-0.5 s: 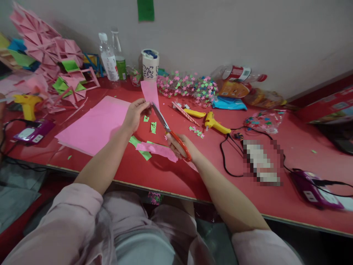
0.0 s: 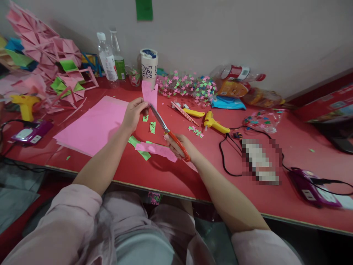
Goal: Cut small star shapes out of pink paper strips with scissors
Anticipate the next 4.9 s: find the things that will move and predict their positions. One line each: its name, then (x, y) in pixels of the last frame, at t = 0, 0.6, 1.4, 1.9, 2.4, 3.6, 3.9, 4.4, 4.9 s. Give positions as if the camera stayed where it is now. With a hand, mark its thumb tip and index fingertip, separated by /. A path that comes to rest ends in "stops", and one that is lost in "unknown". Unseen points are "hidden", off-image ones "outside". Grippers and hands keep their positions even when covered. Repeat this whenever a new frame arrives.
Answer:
pink paper strip with star cutouts: (150, 94) (150, 95) (152, 99) (153, 100) (154, 101) (155, 93) (154, 95) (155, 98) (157, 99)
left hand: (147, 103)/(147, 108) (147, 103)/(147, 108) (150, 104)/(149, 107) (153, 104)/(151, 108) (155, 105)/(152, 109) (149, 102)/(149, 108) stops

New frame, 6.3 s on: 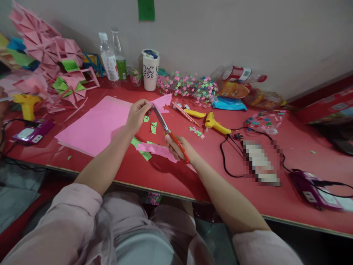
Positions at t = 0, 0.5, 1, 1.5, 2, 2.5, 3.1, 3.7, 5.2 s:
pink paper strip with star cutouts: (161, 102) (161, 102) (161, 94) (159, 95) (159, 99) (158, 100) (158, 94) (159, 96) (156, 106)

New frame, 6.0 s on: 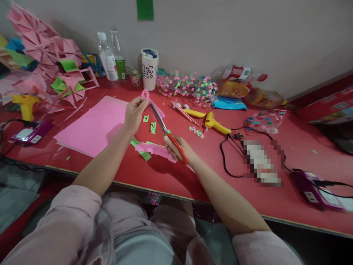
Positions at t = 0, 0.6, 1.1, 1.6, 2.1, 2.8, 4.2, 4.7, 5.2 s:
pink paper strip with star cutouts: (154, 107) (155, 108) (156, 108) (155, 108) (156, 107) (163, 107) hidden (149, 96) (150, 95)

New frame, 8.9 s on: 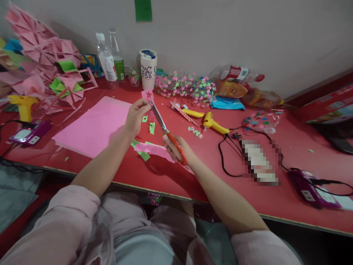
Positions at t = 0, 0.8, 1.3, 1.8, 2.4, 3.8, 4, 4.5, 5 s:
scissors with red and yellow handles: (166, 132) (167, 131) (177, 123) (188, 121) (183, 121) (169, 130) stops
pink paper strip with star cutouts: (149, 99) (149, 101) (160, 114) (173, 120) (169, 121) (148, 90) (153, 91) stops
left hand: (150, 106)/(149, 109) (149, 106)/(148, 108) (160, 114)/(157, 117) (163, 129)/(161, 132) (162, 131)/(168, 129) (150, 103)/(147, 105) (152, 105)/(149, 105) (153, 106)/(150, 106) (154, 107)/(151, 107)
right hand: (160, 134)/(168, 143) (161, 135)/(169, 145) (164, 131)/(173, 137) (172, 127)/(182, 131) (171, 129)/(178, 133) (161, 137)/(171, 142) (160, 139)/(171, 144) (163, 134)/(169, 144) (164, 134)/(169, 144)

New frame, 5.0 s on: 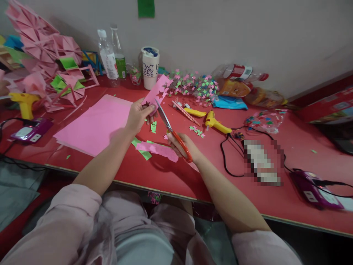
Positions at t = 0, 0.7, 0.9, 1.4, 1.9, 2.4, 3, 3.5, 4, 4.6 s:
left hand: (156, 106)/(153, 106) (154, 106)/(153, 106) (155, 106)/(153, 106) (155, 106)/(153, 106) (153, 103)/(150, 109) (156, 103)/(153, 109) (157, 104)/(154, 109) (153, 103)/(150, 109) (157, 105)/(156, 109) (150, 100)/(148, 104)

